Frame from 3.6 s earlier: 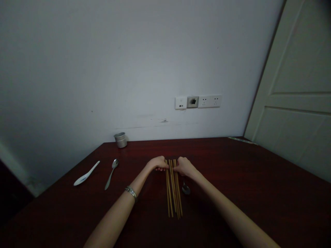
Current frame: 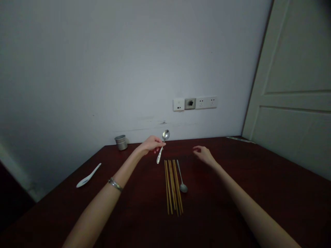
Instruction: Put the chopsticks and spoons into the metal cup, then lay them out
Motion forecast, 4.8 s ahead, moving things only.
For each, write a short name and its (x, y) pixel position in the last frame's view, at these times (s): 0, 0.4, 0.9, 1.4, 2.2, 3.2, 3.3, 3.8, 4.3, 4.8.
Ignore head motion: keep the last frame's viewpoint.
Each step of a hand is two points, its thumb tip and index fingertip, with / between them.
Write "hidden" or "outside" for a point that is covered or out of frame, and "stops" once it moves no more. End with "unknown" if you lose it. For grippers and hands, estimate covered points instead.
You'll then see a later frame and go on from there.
shorter metal spoon: (163, 145) (177, 143) (177, 135) (184, 147) (186, 164) (186, 173) stops
left hand: (166, 145)/(163, 148) (178, 142)/(177, 145) (174, 138)/(173, 138) (183, 150)/(185, 150) (175, 145)/(176, 150) (155, 150)/(157, 154) stops
right hand: (194, 152)/(192, 149) (179, 156)/(177, 154) (181, 146)/(182, 149) (185, 148)/(187, 152) (185, 147)/(185, 147) (183, 159)/(183, 158) (183, 159)/(184, 159) (182, 160)/(183, 159) (187, 154)/(186, 155) (198, 156)/(200, 154)

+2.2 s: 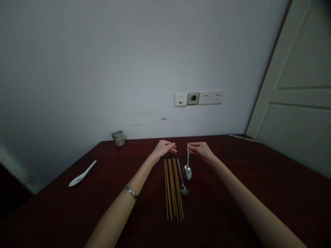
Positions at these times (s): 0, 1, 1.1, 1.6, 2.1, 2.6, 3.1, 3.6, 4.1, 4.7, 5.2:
shorter metal spoon: (188, 164) (187, 173) stops
white ceramic soup spoon: (82, 176) (82, 176) (82, 176) (82, 176) (82, 176) (82, 176) (82, 176) (82, 177) (84, 174) (142, 151) (182, 151)
left hand: (176, 143)/(177, 148) (154, 148)/(156, 152) (155, 148)/(156, 152) (155, 148)/(156, 152) (155, 148)/(157, 152) (156, 149)/(157, 153) (134, 149)/(134, 144) (94, 166)/(89, 162) (95, 170)/(92, 170) (149, 146)/(150, 145) (189, 144)/(189, 142)
right hand: (186, 146)/(187, 145) (183, 158)/(184, 157) (183, 158)/(184, 157) (182, 158)/(183, 157) (187, 153)/(187, 153) (200, 155)/(201, 152) (200, 156)/(201, 152) (200, 157)/(201, 153) (200, 157)/(201, 153) (197, 153)/(197, 151) (187, 139)/(187, 141)

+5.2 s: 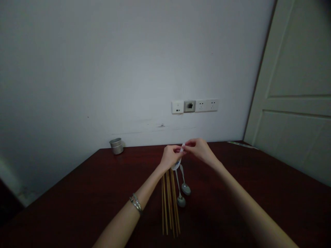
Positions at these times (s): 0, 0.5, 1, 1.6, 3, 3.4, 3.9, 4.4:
white ceramic soup spoon: (179, 159) (185, 160) (188, 170) (189, 175) stops
left hand: (186, 152)/(185, 150) (180, 150)/(181, 151) (151, 152)/(154, 155) (152, 155)/(154, 157) (152, 155)/(154, 158) (152, 155)/(155, 158) (153, 156)/(155, 159) (128, 147)/(125, 147)
right hand: (183, 147)/(184, 148) (187, 146)/(186, 147) (185, 155)/(185, 158) (184, 161)/(186, 162) (202, 161)/(202, 158) (202, 160)/(201, 157) (194, 158)/(192, 157) (195, 160)/(192, 159)

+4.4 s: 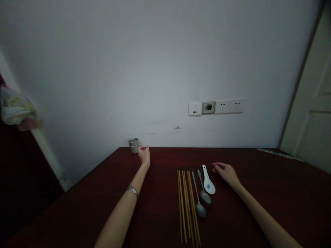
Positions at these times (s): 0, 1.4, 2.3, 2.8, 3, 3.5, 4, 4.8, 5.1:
metal cup: (134, 145) (153, 142) (193, 153) (192, 154) stops
left hand: (145, 147)/(142, 147) (156, 142)/(150, 138) (195, 156)/(190, 148) (195, 158)/(188, 148) (190, 157)/(184, 149) (178, 167)/(177, 171) (180, 176)/(176, 180) (182, 178)/(176, 181) (182, 178)/(177, 178)

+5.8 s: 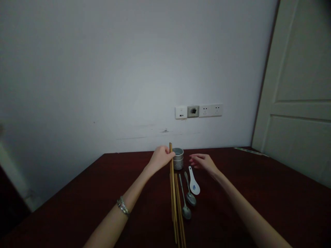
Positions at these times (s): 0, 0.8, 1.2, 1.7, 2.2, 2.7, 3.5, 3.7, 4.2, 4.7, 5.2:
pair of wooden chopsticks: (172, 180) (183, 166) (183, 167) stops
left hand: (172, 153)/(169, 158) (183, 146)/(180, 147) (181, 141)/(180, 139) (183, 142)/(181, 141) stops
right hand: (192, 157)/(190, 158) (181, 158)/(177, 159) (182, 159)/(176, 160) (183, 159)/(177, 161) (181, 159)/(177, 162) (180, 159)/(174, 158) (181, 158)/(176, 159) stops

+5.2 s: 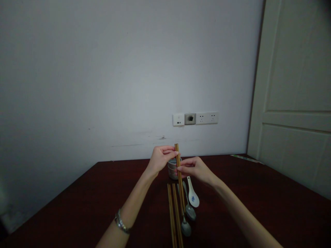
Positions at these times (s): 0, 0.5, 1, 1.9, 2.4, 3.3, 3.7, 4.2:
pair of wooden chopsticks: (180, 179) (180, 179) (180, 180) (180, 180) (180, 180) (177, 166) (173, 140) (172, 149)
left hand: (180, 153)/(178, 151) (179, 152)/(176, 151) (181, 154)/(177, 152) (182, 157)/(179, 155) (180, 156)/(177, 153) (158, 149)/(160, 150) (151, 163)/(153, 165) (153, 168)/(156, 168)
right hand: (179, 169)/(176, 170) (179, 169)/(176, 168) (178, 170)/(178, 169) (178, 172)/(177, 174) (178, 172)/(176, 169) (175, 154)/(175, 154) (171, 132)/(173, 132) (170, 142)/(172, 142)

